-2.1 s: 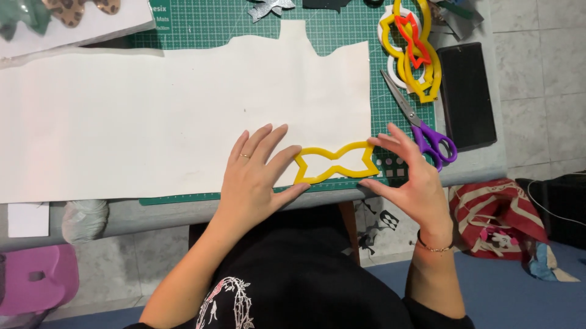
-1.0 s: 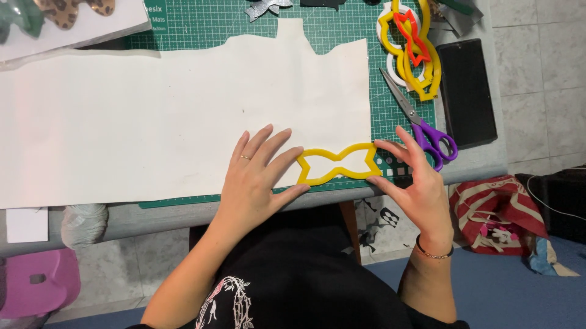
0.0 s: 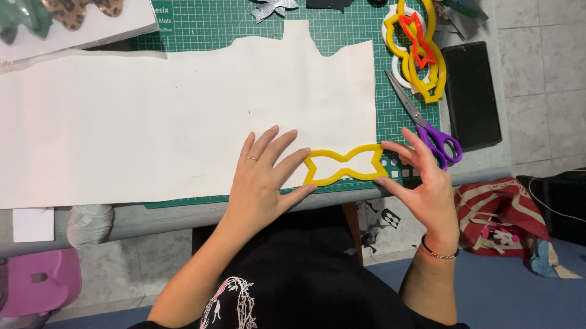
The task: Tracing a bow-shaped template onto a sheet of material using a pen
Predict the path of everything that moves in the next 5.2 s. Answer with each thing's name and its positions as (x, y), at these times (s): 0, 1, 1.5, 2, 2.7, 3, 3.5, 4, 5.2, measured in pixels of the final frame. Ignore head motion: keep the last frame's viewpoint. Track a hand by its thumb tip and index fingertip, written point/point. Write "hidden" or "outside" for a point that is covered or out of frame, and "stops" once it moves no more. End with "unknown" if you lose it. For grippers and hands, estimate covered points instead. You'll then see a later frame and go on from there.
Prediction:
right hand: (376, 179)/(406, 128) (374, 179)/(406, 125) (378, 180)/(394, 128) (377, 178)/(372, 149) (377, 179)/(374, 157) (392, 131)/(394, 113) unknown

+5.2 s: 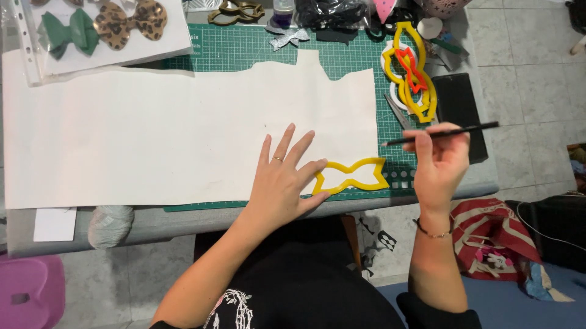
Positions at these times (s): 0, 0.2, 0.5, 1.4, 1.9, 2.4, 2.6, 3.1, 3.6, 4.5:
black pencil: (440, 134) (398, 154) (372, 170) (373, 177) (373, 178) (374, 177) (369, 181) (370, 163) (383, 156) (405, 171)
right hand: (421, 132)/(427, 133) (389, 154)/(398, 149) (346, 166)/(361, 166) (347, 171)/(360, 174) (348, 171)/(362, 174) (346, 172)/(359, 175) (339, 179)/(353, 179) (348, 174)/(359, 169) (362, 164)/(372, 160) (386, 175)/(392, 175)

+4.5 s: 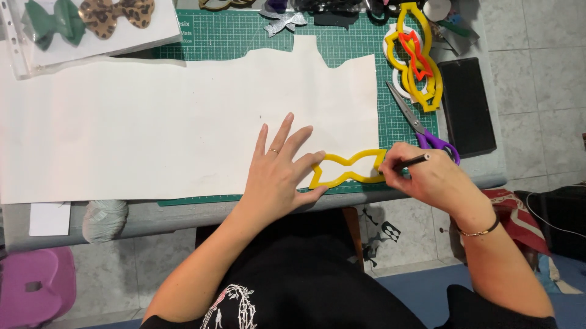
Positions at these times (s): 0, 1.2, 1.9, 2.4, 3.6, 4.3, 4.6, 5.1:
yellow bow template with notched ends: (349, 169) (349, 169) (340, 172) (348, 169) (347, 170) (348, 167) (300, 171) (271, 177)
black pencil: (405, 164) (399, 166) (365, 164) (390, 170) (401, 166) (399, 165) (351, 162) (331, 162)
left hand: (327, 186)/(321, 156) (326, 188)/(321, 157) (325, 189)/(320, 157) (326, 188)/(321, 157) (322, 197)/(318, 149) (198, 203)/(190, 171) (228, 207)/(202, 160) (249, 199)/(230, 163)
right hand: (385, 167)/(391, 168) (364, 161)/(378, 160) (337, 164)/(352, 163) (360, 167)/(375, 168) (369, 180)/(368, 154) (371, 186)/(368, 149) (322, 192)/(321, 152) (300, 189)/(299, 155)

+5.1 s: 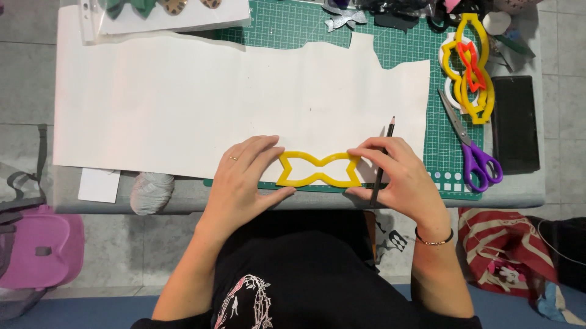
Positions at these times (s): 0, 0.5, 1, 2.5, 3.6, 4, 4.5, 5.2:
black pencil: (383, 161) (392, 164) (392, 161) (344, 166) (345, 179) (336, 175) (359, 149) (385, 167)
right hand: (346, 184)/(351, 150) (353, 186)/(358, 153) (355, 183)/(360, 151) (318, 159)/(335, 162) (317, 170)/(334, 174) (308, 178)/(324, 175) (333, 160)/(346, 156) (363, 177)/(373, 171)

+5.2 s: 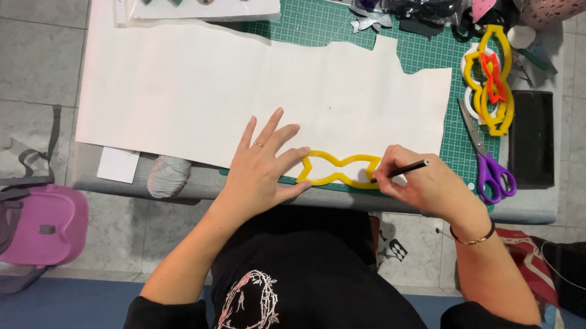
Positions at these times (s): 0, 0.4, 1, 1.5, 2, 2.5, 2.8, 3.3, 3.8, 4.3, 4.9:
yellow bow template with notched ends: (340, 169) (339, 170) (339, 170) (332, 169) (339, 171) (339, 170) (338, 169) (338, 169) (412, 87) (327, 19) (299, 16)
black pencil: (399, 171) (397, 161) (398, 153) (353, 164) (374, 173) (402, 158) (412, 167) (391, 174) (473, 105) (377, 9) outside
left hand: (311, 183)/(306, 153) (312, 183)/(307, 153) (312, 183)/(307, 153) (310, 185)/(306, 154) (311, 184)/(306, 154) (312, 183)/(307, 154) (312, 183)/(307, 153) (310, 186)/(310, 151) (315, 191)/(304, 129) (313, 186)/(303, 132) (311, 185)/(303, 135)
right hand: (377, 180)/(387, 174) (374, 169)/(385, 165) (377, 156)/(386, 152) (327, 164)/(339, 163) (346, 171)/(357, 172) (376, 162)/(387, 158) (383, 165)/(387, 161) (357, 189)/(360, 156) (421, 119)/(445, 81) (339, 44)/(357, 5) outside

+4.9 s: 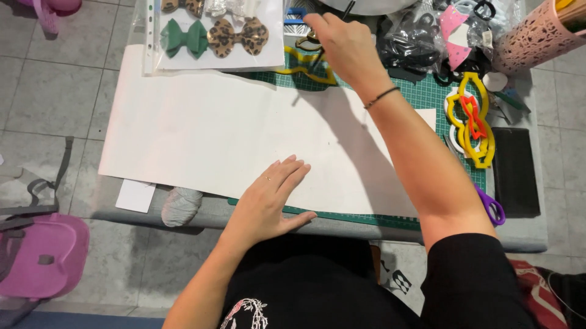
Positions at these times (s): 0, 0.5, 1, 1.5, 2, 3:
black pencil: (332, 35) (356, 54) (386, 78) (489, 170) (473, 197) (527, 143)
blue rectangular template: (296, 16) (321, 38) (351, 62) (449, 140) (439, 164) (452, 185)
left hand: (316, 214)/(309, 169) (317, 211)/(308, 168) (315, 212)/(309, 171) (309, 220)/(298, 159) (214, 176)/(257, 141) (290, 196)/(296, 168)
right hand: (329, 30)/(314, 27) (304, 12)/(303, 27) (353, 67)/(366, 48) (441, 151)/(462, 132) (435, 177)/(453, 163) (477, 134)/(498, 135)

